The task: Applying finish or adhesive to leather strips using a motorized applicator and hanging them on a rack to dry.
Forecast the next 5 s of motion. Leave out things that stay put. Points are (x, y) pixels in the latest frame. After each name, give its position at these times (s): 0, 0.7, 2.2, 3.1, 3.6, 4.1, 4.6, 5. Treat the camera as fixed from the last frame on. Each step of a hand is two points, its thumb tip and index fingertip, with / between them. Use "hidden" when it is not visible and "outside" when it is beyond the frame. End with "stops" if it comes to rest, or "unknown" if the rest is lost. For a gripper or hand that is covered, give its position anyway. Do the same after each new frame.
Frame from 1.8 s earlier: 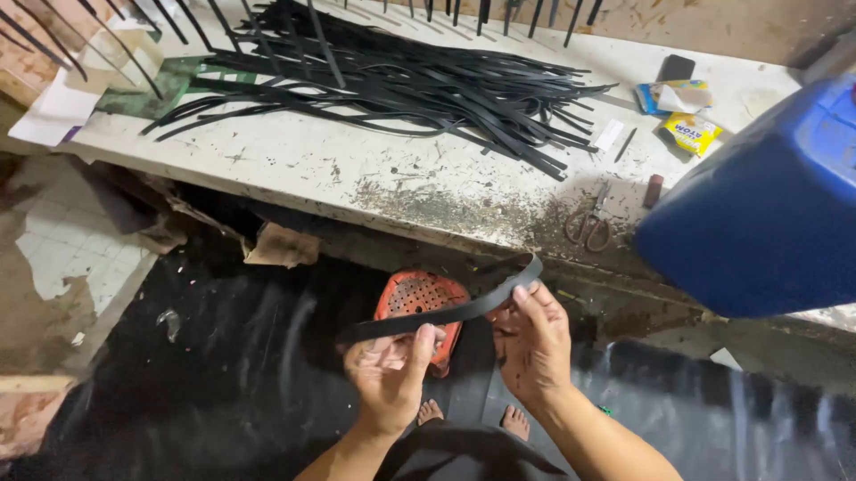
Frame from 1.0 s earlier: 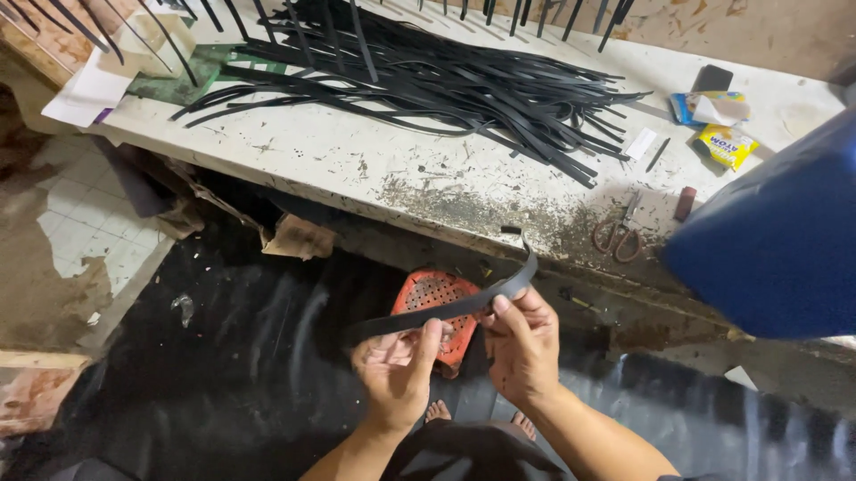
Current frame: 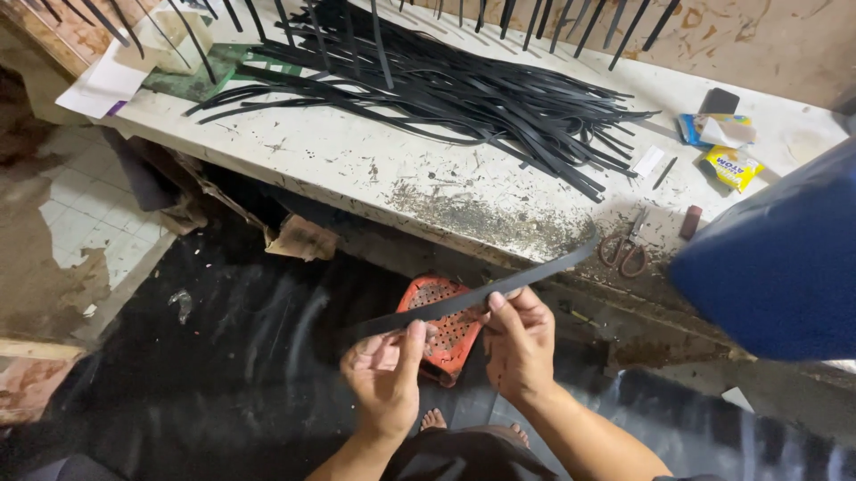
black leather strip: (435, 310) (415, 303) (385, 192) (371, 90) outside outside outside hidden
left hand: (420, 327)/(428, 336) (400, 333)/(401, 331) (383, 210)/(381, 226) (366, 97)/(362, 118) unknown
right hand: (495, 299)/(496, 309) (513, 269)/(523, 289) (445, 152)/(476, 125) (443, 38)/(456, 48) outside unknown

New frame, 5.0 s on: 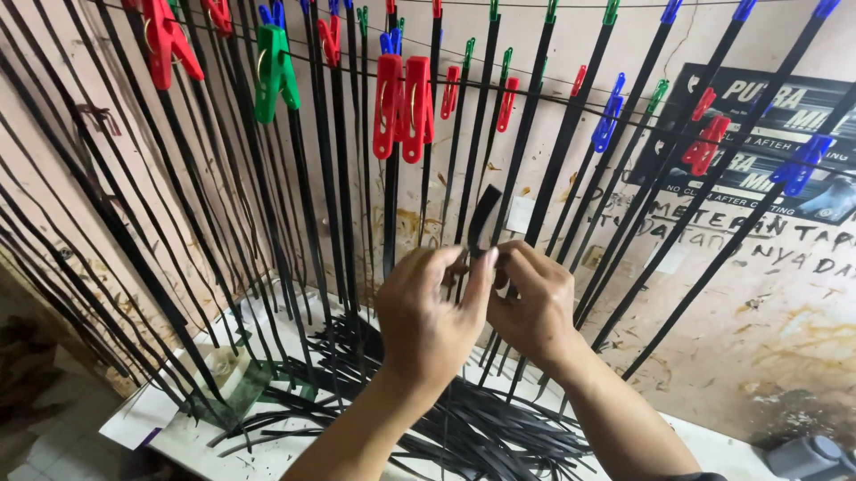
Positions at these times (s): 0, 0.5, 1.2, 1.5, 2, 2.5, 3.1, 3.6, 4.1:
black leather strip: (465, 341) (441, 307) (399, 286) (390, 284) (386, 269) (381, 258) (381, 262) (382, 261) (397, 239)
small green clothespin: (506, 63) (506, 63) (453, 43) (451, 50) (448, 60) (447, 58) (448, 53) (449, 48) hidden
left hand: (489, 262)/(467, 256) (458, 215)/(457, 219) (441, 193)/(441, 200) (442, 184)/(446, 192) (453, 162)/(451, 173) (452, 142)/(442, 161) (450, 134)/(446, 153) (440, 148)/(438, 165) (424, 204)/(420, 184)
right hand: (481, 264)/(487, 277) (539, 155)/(549, 157) (429, 84)/(440, 72) (435, 76)/(436, 65) (451, 42)/(455, 45) (458, 44)/(460, 50) (441, 62)/(463, 58) (443, 60)/(455, 49) (435, 52)/(434, 42)

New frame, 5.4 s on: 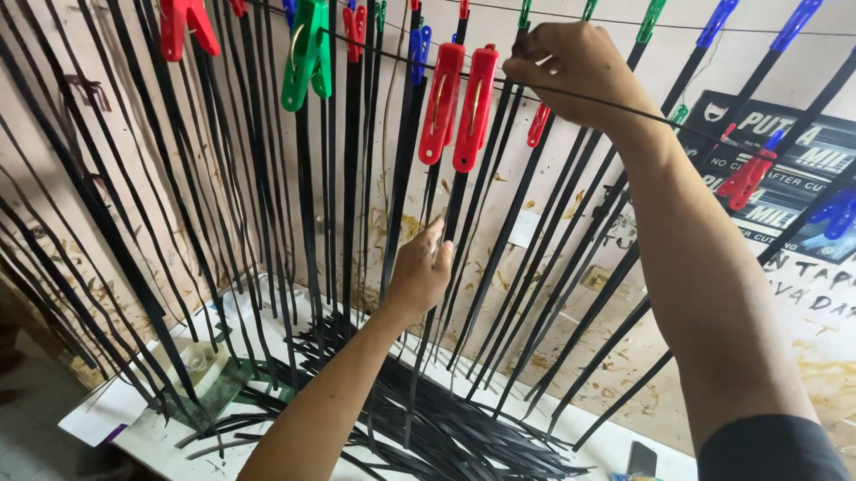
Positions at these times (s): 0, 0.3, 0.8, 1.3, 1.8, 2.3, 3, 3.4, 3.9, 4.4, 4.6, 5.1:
small green clothespin: (516, 67) (532, 76) (532, 76) hidden hidden hidden hidden hidden hidden hidden hidden hidden
left hand: (448, 243)/(441, 216) (452, 242)/(446, 218) (491, 328)/(484, 296) (506, 431)/(508, 403) outside/(510, 480) outside outside outside outside outside outside outside
right hand: (508, 64)/(516, 56) (524, 110)/(529, 88) (559, 287)/(508, 260) (525, 386)/(529, 393) outside outside outside outside outside outside outside outside

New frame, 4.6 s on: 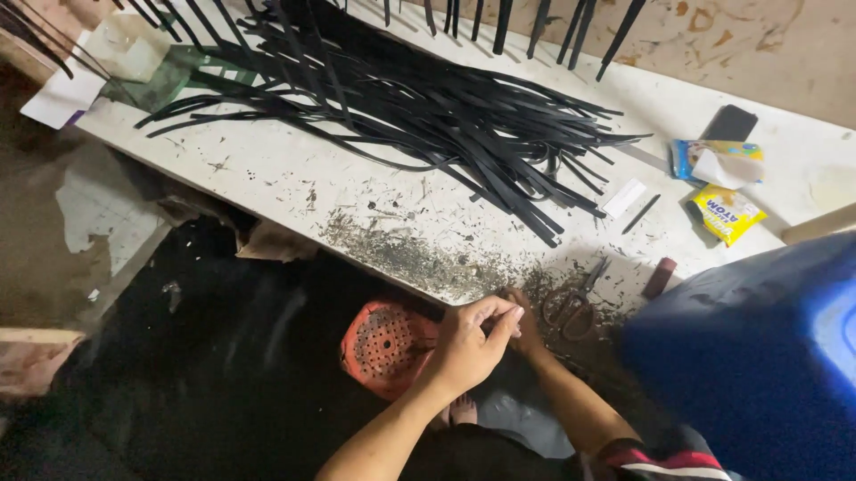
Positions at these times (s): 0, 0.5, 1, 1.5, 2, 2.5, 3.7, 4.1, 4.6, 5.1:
black leather strip: (361, 152) (361, 152) (361, 152) (380, 135) (421, 141) (444, 168) (771, 280) outside outside (735, 210)
left hand: (518, 313)/(517, 327) (500, 278)/(501, 292) (492, 179)/(496, 186) (500, 156)/(502, 161) (525, 163)/(523, 153) (570, 197)/(575, 188) outside outside outside (831, 296)/(833, 289)
right hand: (502, 301)/(501, 290) (511, 262)/(506, 261) (449, 176)/(443, 163) (459, 168)/(461, 168) (535, 166)/(532, 163) (623, 215)/(619, 213) outside outside outside (822, 336)/(820, 358)

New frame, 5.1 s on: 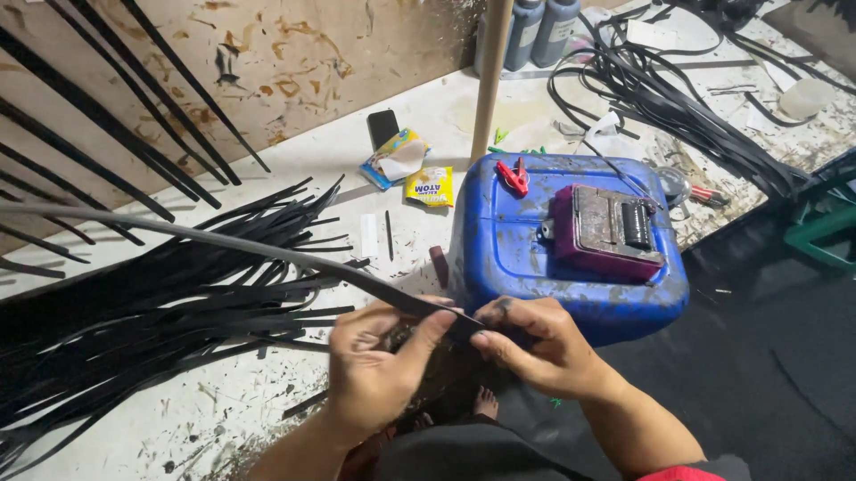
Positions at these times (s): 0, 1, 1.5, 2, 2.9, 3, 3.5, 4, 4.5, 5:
black leather strip: (368, 283) (402, 324) (377, 314) (420, 286) (511, 142) (510, 142) (509, 150) (511, 151) (515, 154) (507, 167)
left hand: (448, 320)/(447, 309) (366, 324)/(363, 339) (412, 326)/(359, 332) (548, 343)/(553, 289) (622, 192)/(621, 201) (629, 192)/(631, 200) (643, 193)/(643, 201) (648, 196)/(648, 208) (642, 198)/(644, 207) (610, 201)/(601, 198)
right hand: (477, 338)/(494, 347) (516, 354)/(517, 353) (503, 350)/(501, 339) (544, 325)/(533, 315) (647, 205)/(656, 210) (653, 205)/(654, 210) (653, 208)/(657, 210) (652, 208)/(659, 216) (658, 202)/(671, 215) (641, 202)/(653, 208)

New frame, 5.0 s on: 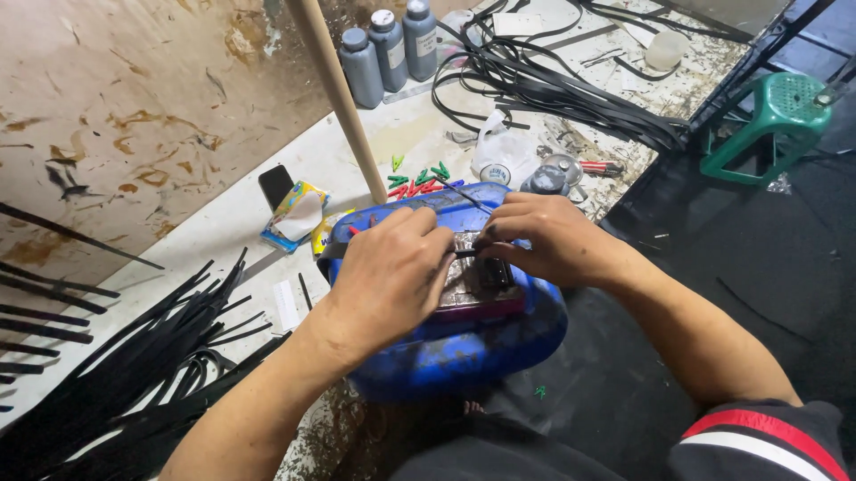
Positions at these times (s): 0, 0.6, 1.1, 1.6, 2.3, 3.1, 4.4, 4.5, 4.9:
black leather strip: (329, 254) (331, 264) (336, 263) (340, 266) (356, 276) (494, 258) (521, 255) (624, 350) (490, 258)
left hand: (446, 257)/(438, 256) (442, 266)/(439, 264) (465, 261)/(464, 263) (470, 261)/(472, 266) stops
right hand: (481, 247)/(494, 251) (484, 250)/(499, 250) (498, 250)/(508, 253) (505, 250)/(509, 252) (524, 247)/(535, 254) (512, 254)/(523, 257) (529, 256)/(536, 257) (502, 257)/(511, 259) (497, 255)/(507, 259)

